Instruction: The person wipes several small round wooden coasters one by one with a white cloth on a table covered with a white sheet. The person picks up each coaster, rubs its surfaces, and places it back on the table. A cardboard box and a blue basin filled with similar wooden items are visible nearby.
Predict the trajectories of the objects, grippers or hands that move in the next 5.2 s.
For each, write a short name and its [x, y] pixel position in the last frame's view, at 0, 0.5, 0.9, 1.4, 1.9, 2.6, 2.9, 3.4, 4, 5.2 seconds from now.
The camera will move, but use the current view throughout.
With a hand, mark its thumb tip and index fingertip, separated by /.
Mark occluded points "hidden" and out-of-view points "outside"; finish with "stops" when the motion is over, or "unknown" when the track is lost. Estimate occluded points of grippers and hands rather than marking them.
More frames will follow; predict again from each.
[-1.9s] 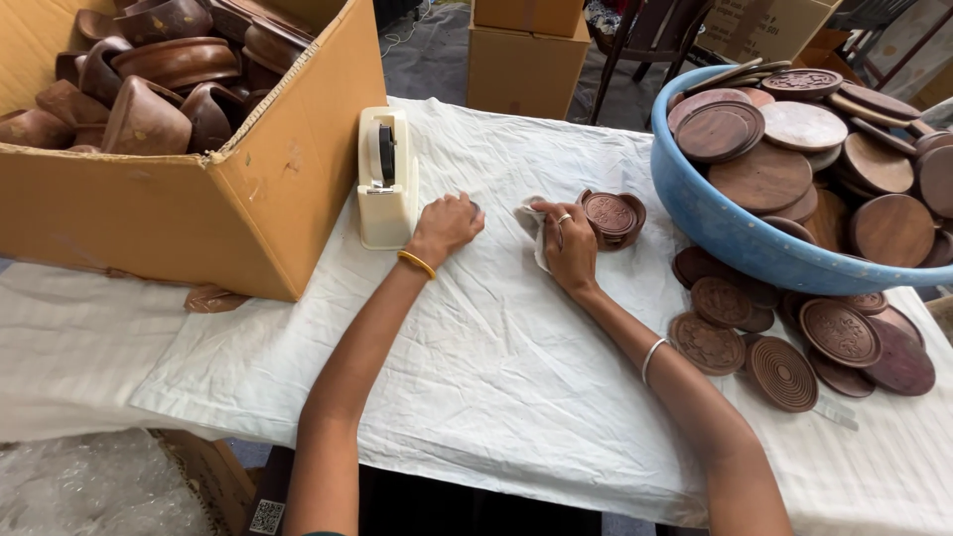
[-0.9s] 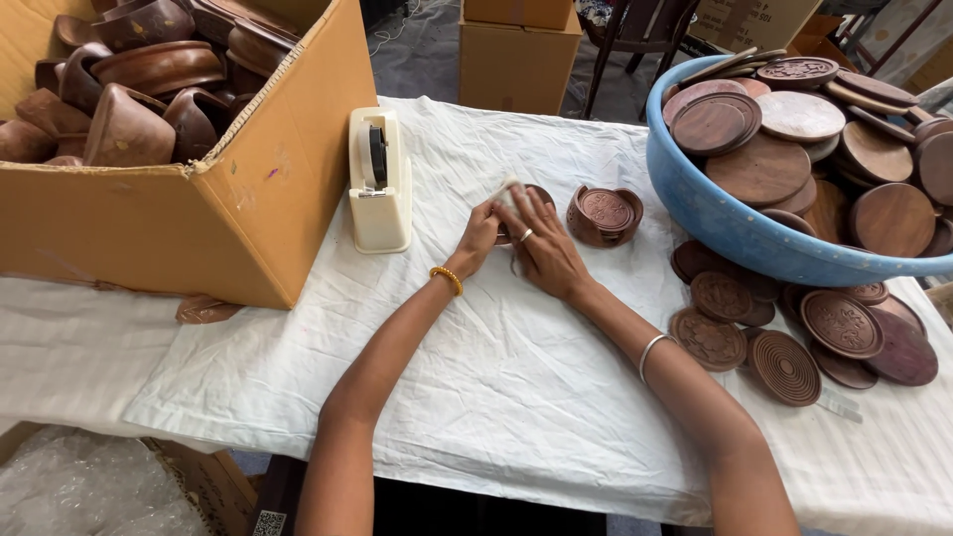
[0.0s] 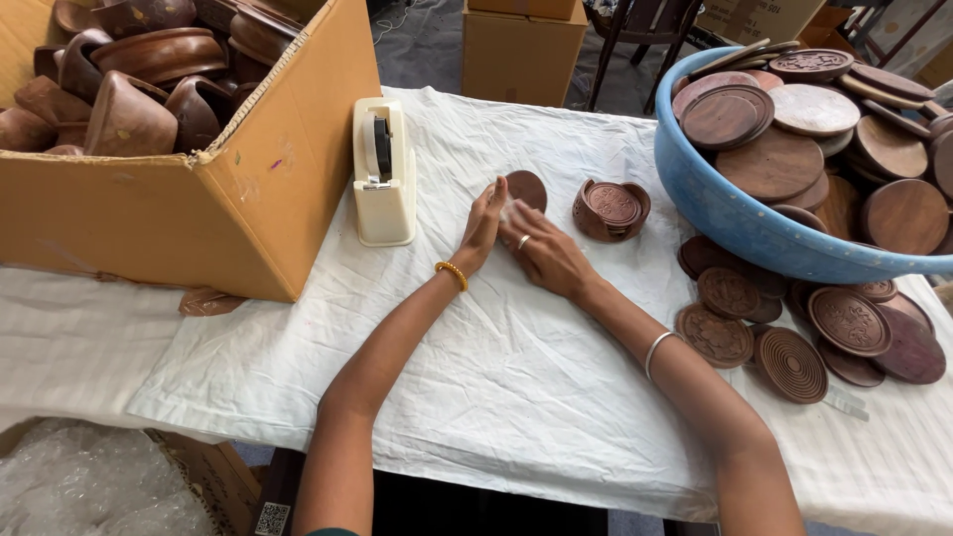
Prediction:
round carved wooden coaster: [521, 195] [515, 198] [519, 215] [524, 210] [531, 205] [530, 205] [530, 217] [529, 214] [530, 210] [536, 207]
small white cloth: [509, 214] [547, 187] [527, 185] [546, 198] [551, 196] [546, 201] [542, 190] [549, 192] stops
left hand: [501, 179]/[510, 182] [506, 191]/[511, 181] [516, 215]/[525, 188] [529, 208]/[526, 201] [529, 209]/[523, 204] [531, 201]/[526, 198] [524, 219]/[531, 199] [530, 213]/[531, 197] [535, 213]/[535, 199] [537, 209]/[533, 196]
right hand: [514, 249]/[498, 219] [537, 226]/[542, 177] [530, 230]/[522, 186] [540, 214]/[551, 178] [551, 204]/[558, 170] [548, 205]/[555, 173] [528, 219]/[530, 184] [536, 221]/[539, 185] [550, 219]/[543, 182] [558, 213]/[559, 175]

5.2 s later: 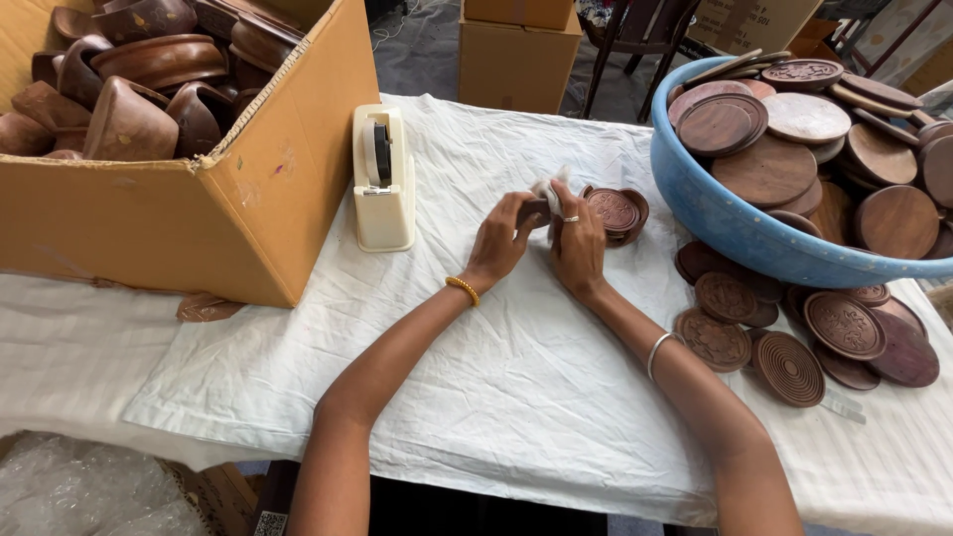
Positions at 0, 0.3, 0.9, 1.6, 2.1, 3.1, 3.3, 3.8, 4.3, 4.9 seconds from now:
round carved wooden coaster: [535, 211] [526, 217] [516, 214] [515, 229] [515, 224] [501, 220] [500, 224] [503, 219] [511, 217] [504, 225]
small white cloth: [549, 195] [538, 190] [533, 199] [526, 210] [535, 194] [516, 195] [500, 204] [517, 199] [527, 200] [502, 210]
left hand: [535, 213]/[531, 200] [528, 217]/[528, 206] [530, 209]/[508, 161] [493, 189]/[531, 192] [489, 185]/[530, 197] [468, 183]/[518, 183] [465, 184]/[523, 183] [469, 182]/[517, 185] [479, 181]/[524, 179] [471, 184]/[516, 178]
right hand: [556, 218]/[557, 179] [540, 225]/[539, 182] [530, 236]/[540, 193] [530, 218]/[531, 189] [538, 212]/[533, 182] [519, 231]/[514, 194] [508, 247]/[500, 207] [502, 244]/[519, 194] [503, 243]/[531, 188] [513, 246]/[502, 218]

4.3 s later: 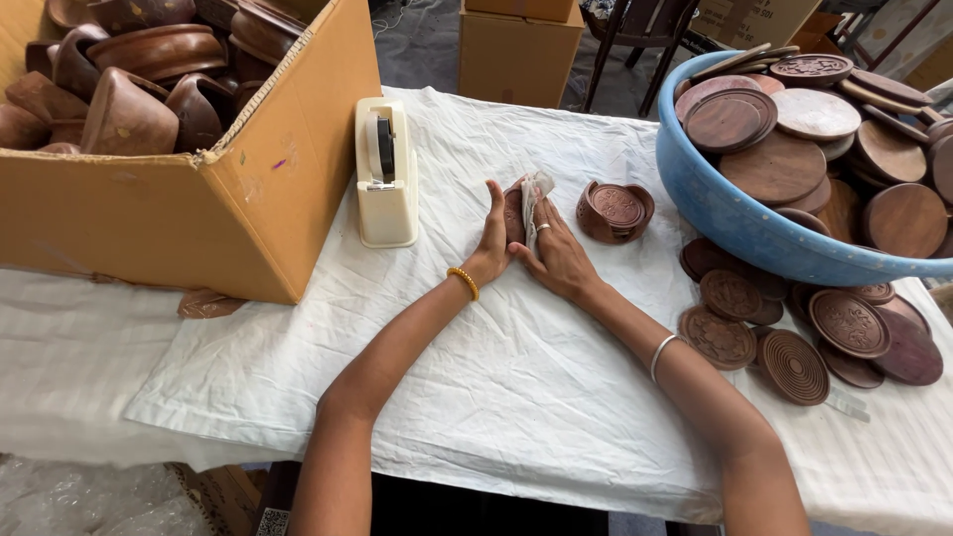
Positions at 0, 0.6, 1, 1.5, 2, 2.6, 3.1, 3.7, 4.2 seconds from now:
round carved wooden coaster: [517, 217] [510, 226] [521, 222] [522, 221] [517, 227] [522, 226] [526, 225] [536, 235] [536, 231]
small white cloth: [535, 201] [509, 211] [541, 201] [543, 204] [528, 212] [546, 203] [549, 202] [560, 195] [540, 198]
left hand: [486, 181]/[530, 179] [477, 184]/[522, 178] [498, 184]/[534, 182] [508, 187]/[546, 196] [499, 184]/[548, 188] [505, 189]/[543, 199] [511, 186]/[550, 196] [551, 217]/[552, 219] [554, 236]/[546, 236]
right hand: [510, 244]/[538, 188] [520, 248]/[509, 219] [539, 224]/[541, 198] [539, 224]/[546, 201] [529, 235]/[529, 215] [543, 222]/[546, 200] [546, 227]/[550, 204] [556, 223]/[566, 196] [554, 229]/[550, 191]

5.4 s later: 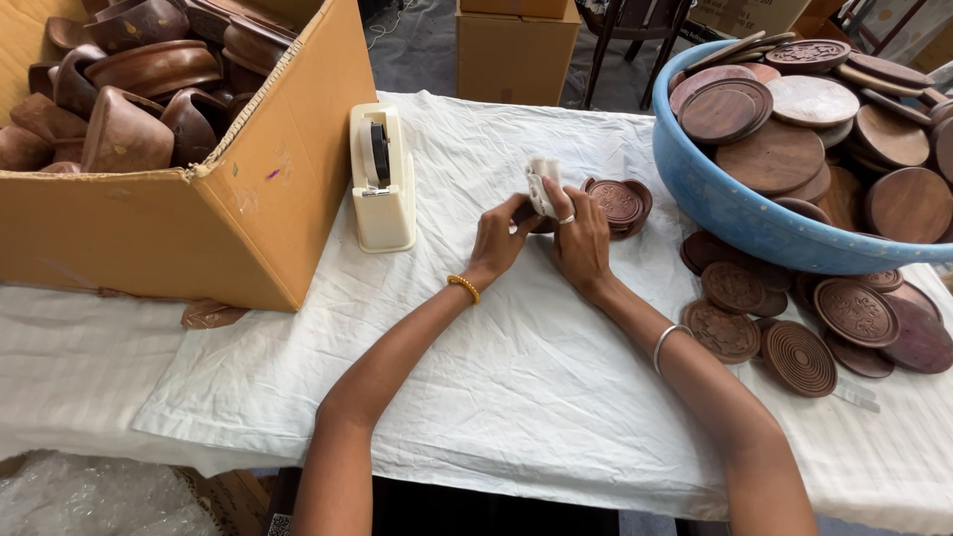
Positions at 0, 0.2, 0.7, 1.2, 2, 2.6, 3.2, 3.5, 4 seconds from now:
round carved wooden coaster: [536, 217] [530, 226] [536, 225] [528, 212] [530, 231] [520, 203] [618, 181] [626, 185] [630, 195]
small white cloth: [543, 188] [519, 201] [528, 199] [545, 191] [521, 204] [551, 187] [517, 212] [525, 213] [529, 216]
left hand: [538, 215]/[535, 205] [523, 231]/[528, 225] [539, 223]/[531, 212] [534, 211]/[529, 197] [542, 228]/[535, 219] [531, 200]/[519, 197] [614, 188]/[609, 148] [619, 184]/[612, 161] [637, 206]/[618, 199]
right hand: [558, 218]/[552, 177] [527, 232]/[522, 193] [554, 220]/[539, 189] [560, 214]/[557, 183] [538, 222]/[534, 189] [551, 210]/[558, 195] [536, 229]/[544, 218] [541, 225]/[548, 214] [540, 222]/[546, 206]

